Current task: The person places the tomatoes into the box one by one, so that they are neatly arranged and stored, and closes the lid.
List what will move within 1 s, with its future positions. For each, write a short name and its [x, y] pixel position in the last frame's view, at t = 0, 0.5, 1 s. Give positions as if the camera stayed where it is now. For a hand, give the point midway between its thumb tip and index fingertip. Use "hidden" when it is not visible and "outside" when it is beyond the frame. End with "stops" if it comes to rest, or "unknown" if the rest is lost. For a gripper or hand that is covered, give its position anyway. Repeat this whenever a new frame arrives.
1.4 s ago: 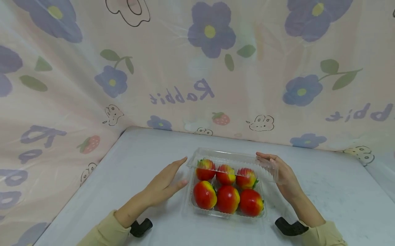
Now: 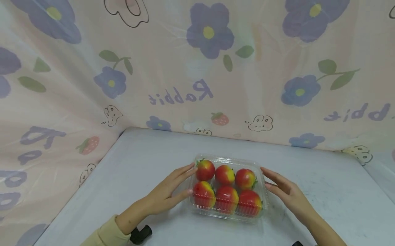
left hand: [196, 182] [194, 190] [192, 193]
right hand: [266, 177] [268, 189] [269, 197]

